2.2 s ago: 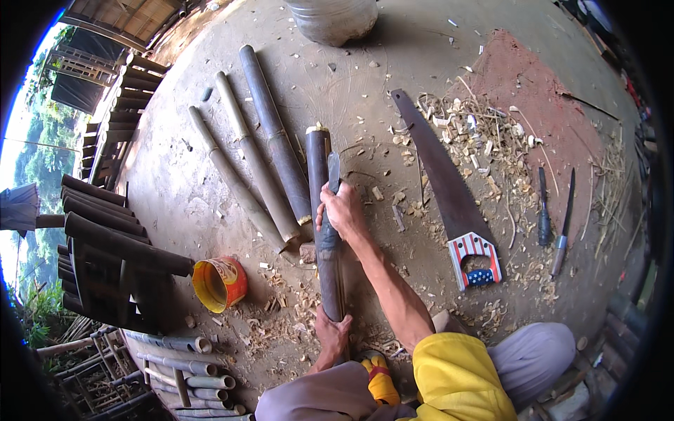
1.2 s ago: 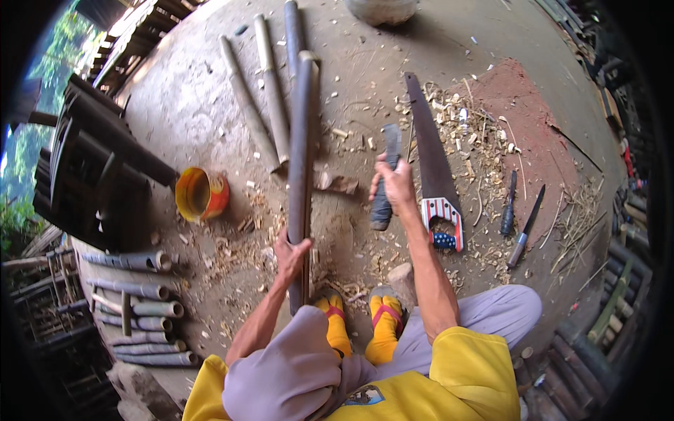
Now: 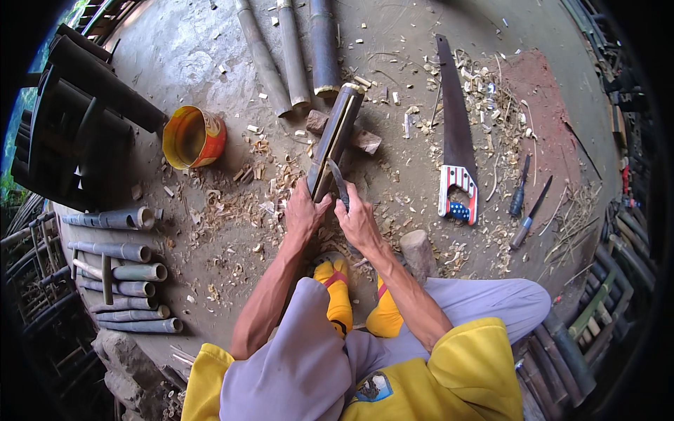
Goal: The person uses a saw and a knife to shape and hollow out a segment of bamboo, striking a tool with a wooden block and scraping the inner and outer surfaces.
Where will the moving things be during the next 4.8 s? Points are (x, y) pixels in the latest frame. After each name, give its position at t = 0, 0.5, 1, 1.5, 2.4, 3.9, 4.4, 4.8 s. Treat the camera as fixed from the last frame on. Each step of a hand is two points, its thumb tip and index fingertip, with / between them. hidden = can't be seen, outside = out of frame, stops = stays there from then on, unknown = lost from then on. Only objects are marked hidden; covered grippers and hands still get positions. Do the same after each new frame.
dark bamboo segment with a long slit: (320, 179) (318, 176) (320, 173) (325, 174) (321, 177) (321, 166) (320, 165) (319, 173)
short knife with a thick wrapped handle: (345, 200) (331, 205) (334, 199) (347, 180) (333, 201) (333, 166) (335, 153) (432, 144)
right hand: (340, 200)/(341, 180) (329, 187)/(332, 183) (327, 187)/(334, 180) (338, 161)/(343, 157) (330, 188)/(334, 184) (332, 149)/(335, 147) (336, 134)/(340, 136) (419, 130)/(425, 115)

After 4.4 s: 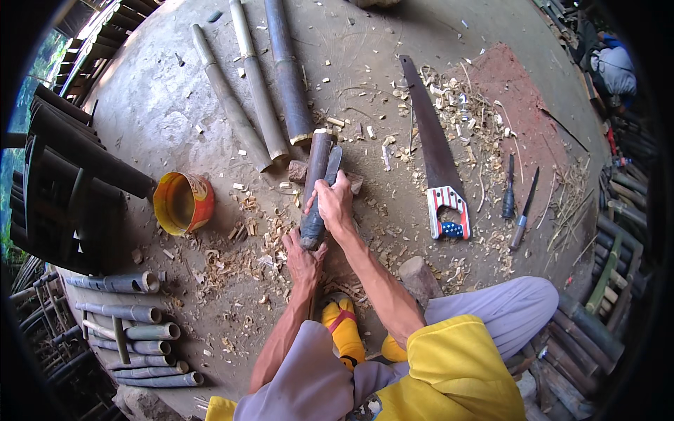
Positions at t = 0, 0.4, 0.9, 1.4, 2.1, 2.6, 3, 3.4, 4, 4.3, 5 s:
dark bamboo segment with a long slit: (310, 210) (309, 218) (297, 212) (304, 226) (302, 235) stops
short knife with a thick wrapped handle: (321, 200) (412, 175) (495, 134) (496, 151) stops
long machete with a metal-collared handle: (526, 210) (526, 210) (526, 210) (526, 210) (526, 210) (523, 195) (249, 227) (301, 230) stops
thick wooden mallet block: (420, 280) (420, 280) (420, 280) (420, 280) (420, 280) (420, 280) (419, 277) (418, 275) (419, 268) (397, 216) (338, 178)
left hand: (324, 245)/(299, 228) (322, 240)/(301, 227) (308, 268)/(290, 250) (310, 257)/(286, 238) (348, 276)/(345, 263) (355, 291)/(348, 272) (300, 252)/(282, 242) (306, 276)/(287, 267) (304, 269)/(286, 262) (306, 277)/(288, 264) (303, 281)/(286, 270)
right hand: (319, 180)/(323, 180) (398, 162)/(402, 145) (487, 143)/(498, 135) (501, 197)/(508, 196) (496, 193)/(505, 196) (503, 210)/(507, 213) (404, 264)/(422, 226) (424, 303)/(449, 278) (412, 293)/(433, 252) (390, 241)/(412, 180) (350, 201)/(350, 143)

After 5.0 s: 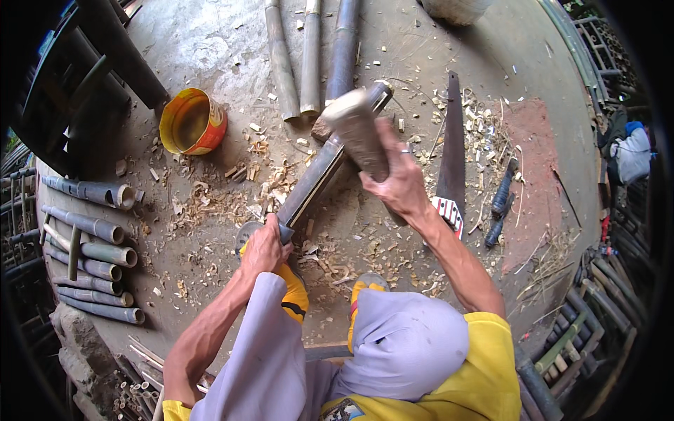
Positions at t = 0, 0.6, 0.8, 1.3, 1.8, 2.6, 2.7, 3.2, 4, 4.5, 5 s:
long machete with a metal-collared handle: (307, 187) (297, 195) (297, 194) (295, 192) (309, 190) (315, 189) (314, 191) (309, 196) (300, 192) (275, 211) (211, 283)
thick wooden mallet block: (366, 147) (362, 159) (353, 177) (399, 213) (397, 267) (396, 266) (396, 266) (406, 250) (357, 173) (342, 193) (394, 244)
left hand: (286, 244)/(273, 227) (287, 244)/(272, 228) (288, 243)/(273, 228) (280, 229)/(264, 216) (271, 241)/(260, 225) (291, 240)/(275, 218) (290, 241)/(275, 220) (289, 247)/(273, 228) (284, 245)/(272, 227) (296, 244)/(276, 234) (321, 265)/(307, 261)
right hand: (367, 176)/(391, 119) (356, 183)/(376, 123) (356, 194)/(368, 137) (387, 226)/(424, 184) (375, 314)/(398, 282) (380, 313)/(404, 284) (383, 311)/(407, 282) (390, 267)/(428, 233) (347, 193)/(382, 142) (343, 202)/(367, 150) (386, 261)/(413, 228)

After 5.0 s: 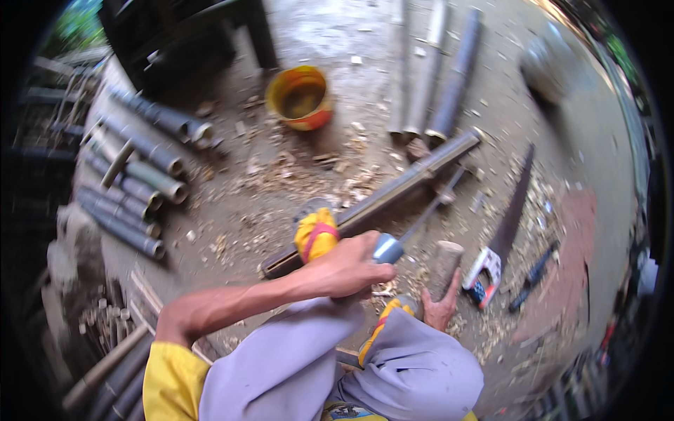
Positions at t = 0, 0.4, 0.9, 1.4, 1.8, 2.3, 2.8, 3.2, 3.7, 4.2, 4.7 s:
dark bamboo segment with a long slit: (374, 208) (374, 208) (374, 208) (378, 188) (440, 238) (425, 190) (420, 176) (419, 164) (403, 111) (471, 183) (394, 216)
long machete with a metal-collared handle: (411, 229) (566, 279) (545, 316) (549, 331) stops
narrow chisel with a black handle: (522, 295) (522, 295) (522, 295) (520, 306) (472, 271) (476, 250) (498, 229) (503, 226) (499, 222) (531, 285) (527, 292)
thick wooden mallet block: (442, 276) (446, 289) (452, 311) stops
left hand: (395, 267)/(378, 261) (443, 297)/(460, 249) (253, 249)/(252, 231) (203, 236)/(200, 201) (159, 252)/(151, 197) (148, 239)/(187, 125) unknown
right hand: (426, 290)/(461, 268) (454, 289)/(462, 272) (513, 316)/(523, 322) (521, 299)/(519, 301) (464, 291)/(476, 281) (464, 265)/(475, 247) (474, 235)/(480, 224) (489, 230)/(493, 229) (482, 218)/(487, 215) (514, 274)/(516, 279) (515, 298)/(524, 300)

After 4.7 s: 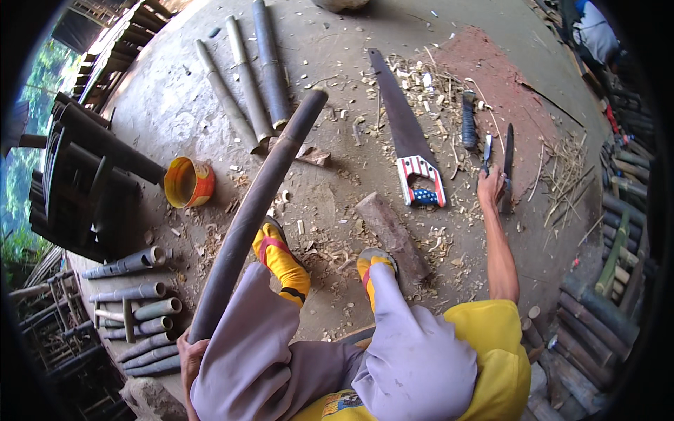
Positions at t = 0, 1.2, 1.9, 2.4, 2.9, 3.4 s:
dark bamboo segment with a long slit: (250, 213) (164, 132) (194, 119) (228, 215) (164, 260) (152, 272)
narrow chisel with a black handle: (488, 158) (486, 174) stops
left hand: (210, 338)/(207, 324) (286, 192)/(265, 152) (193, 258)/(176, 227) (109, 304)/(71, 287) (132, 297)/(109, 227) (72, 373)/(42, 311)
right hand: (488, 171)/(499, 166) (297, 206)/(300, 200) (363, 206)/(370, 183) (339, 165)/(306, 172) (329, 244)/(328, 241) (354, 225)/(356, 225)

